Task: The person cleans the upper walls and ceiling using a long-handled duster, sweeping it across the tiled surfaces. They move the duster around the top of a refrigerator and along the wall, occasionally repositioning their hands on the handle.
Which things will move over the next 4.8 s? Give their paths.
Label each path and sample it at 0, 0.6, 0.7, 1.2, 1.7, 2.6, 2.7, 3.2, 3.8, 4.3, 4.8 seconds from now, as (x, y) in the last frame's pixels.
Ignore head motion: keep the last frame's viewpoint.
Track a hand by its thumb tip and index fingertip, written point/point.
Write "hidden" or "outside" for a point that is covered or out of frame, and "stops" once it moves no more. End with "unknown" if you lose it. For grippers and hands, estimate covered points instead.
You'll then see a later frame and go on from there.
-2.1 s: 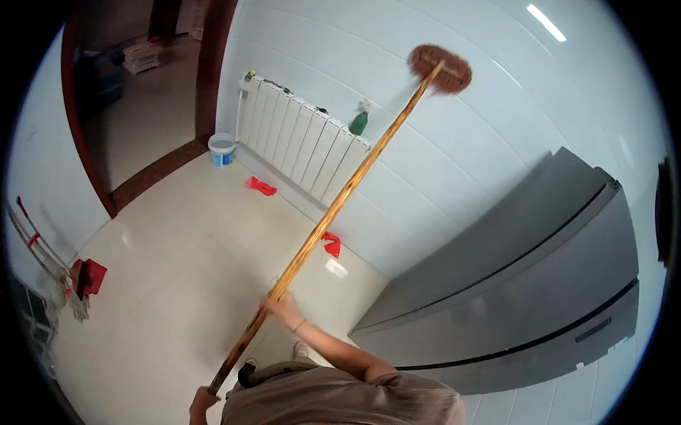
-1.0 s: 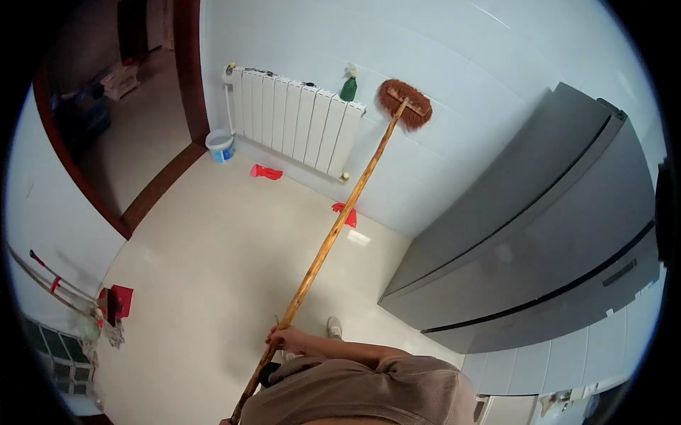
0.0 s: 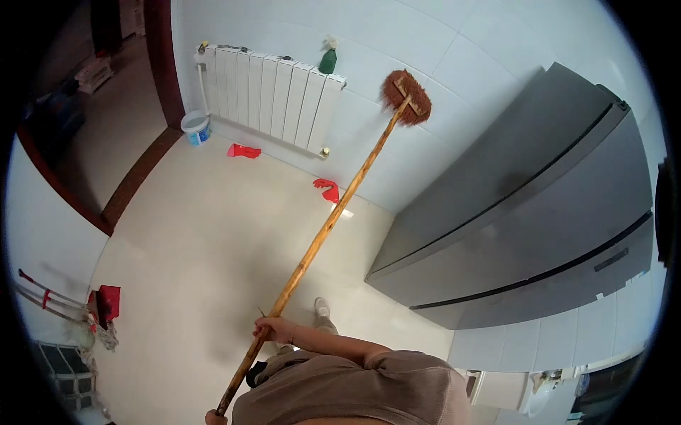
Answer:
wooden-handled mop with brown head: (330, 223) (383, 194) (395, 184) (390, 209) (361, 253) (287, 242) (290, 248) (330, 259) (323, 264) (278, 260) (307, 270)
left hand: (224, 415)/(221, 414) (240, 362)/(238, 366) (247, 340)/(243, 343) (244, 352)/(241, 355) (214, 397)/(214, 397) outside outside (190, 412)/(190, 414) (177, 384)/(178, 389) (174, 422)/outside (174, 389)/(176, 397)
right hand: (258, 321)/(258, 322) (300, 277)/(299, 279) (318, 251)/(318, 252) (314, 270)/(311, 270) (290, 313)/(284, 311) (239, 324)/(238, 321) (243, 327)/(241, 323) (270, 324)/(267, 320) (276, 303)/(270, 297) (236, 322)/(228, 316) (276, 302)/(271, 296)

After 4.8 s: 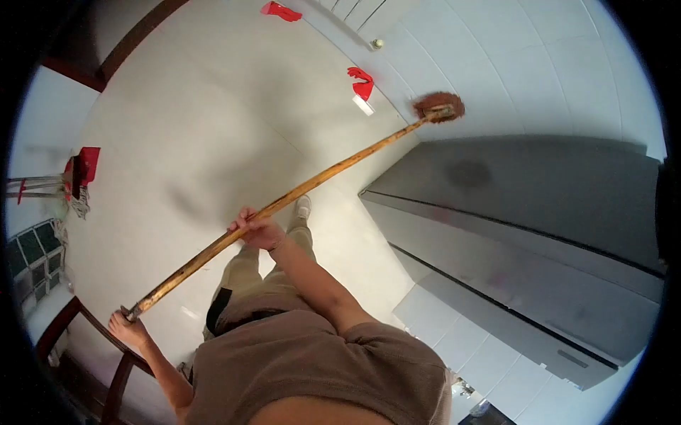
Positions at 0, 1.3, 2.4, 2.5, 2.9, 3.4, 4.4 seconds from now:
wooden-handled mop with brown head: (301, 189) (309, 196) (309, 203) (304, 208) (285, 195) (295, 153) (264, 101)
left hand: (121, 304)/(123, 314) (109, 294)/(112, 306) (138, 305)/(138, 313) (139, 304)/(139, 312) (109, 290)/(111, 300) (106, 227)/(104, 235) (73, 173)/(70, 180)
right hand: (248, 226)/(244, 216) (273, 213)/(268, 204) (262, 220)/(261, 219) (265, 219)/(265, 217) (248, 202)/(247, 202) (259, 157)/(260, 160) (215, 104)/(217, 104)

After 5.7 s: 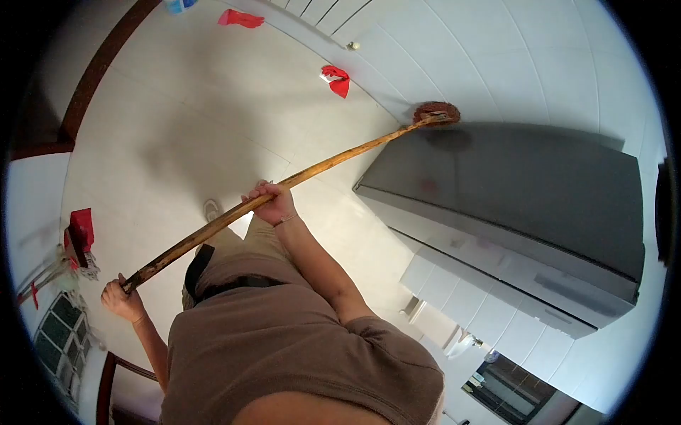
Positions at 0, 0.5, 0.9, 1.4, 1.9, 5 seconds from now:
wooden-handled mop with brown head: (298, 177) (280, 182) (230, 183) (201, 183) (220, 181) hidden
left hand: (118, 271)/(119, 282) (112, 287)/(114, 296) (101, 322)/(104, 329) (94, 346)/(98, 353) (85, 297)/(88, 307) (306, 167)/(289, 171)
right hand: (266, 184)/(267, 187) (245, 192)/(245, 193) (176, 223)/(177, 217) (132, 251)/(131, 246) (188, 196)/(187, 191) (569, 8)/outside

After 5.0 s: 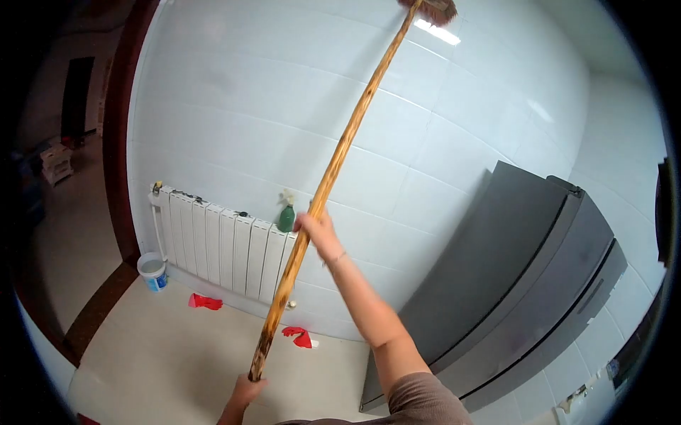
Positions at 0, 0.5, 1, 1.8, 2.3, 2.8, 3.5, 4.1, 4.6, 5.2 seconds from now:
wooden-handled mop with brown head: (340, 154) (344, 183) (376, 154) (429, 108) (392, 65) (332, 93) (357, 144) (403, 110) (340, 172) (331, 165)
left hand: (267, 380)/(258, 385) (254, 413)/(247, 416) unknown
right hand: (300, 215)/(303, 207) (280, 296)/(287, 284) unknown

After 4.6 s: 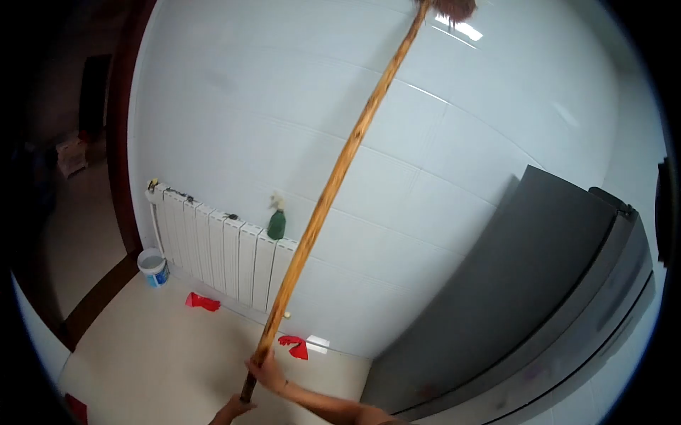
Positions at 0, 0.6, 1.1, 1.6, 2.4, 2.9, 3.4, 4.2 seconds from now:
wooden-handled mop with brown head: (338, 173) (322, 165) (293, 133) (269, 168) (268, 163) (279, 193) (289, 220) (272, 299)
left hand: (256, 407)/(248, 408) (242, 388)/(234, 390) (237, 368)/(231, 370) outside (226, 402)/(220, 404) unknown
right hand: (245, 371)/(256, 362) (232, 336)/(244, 322) (221, 297)/(236, 281) (207, 391)/(220, 381) (246, 231)/(282, 209) unknown

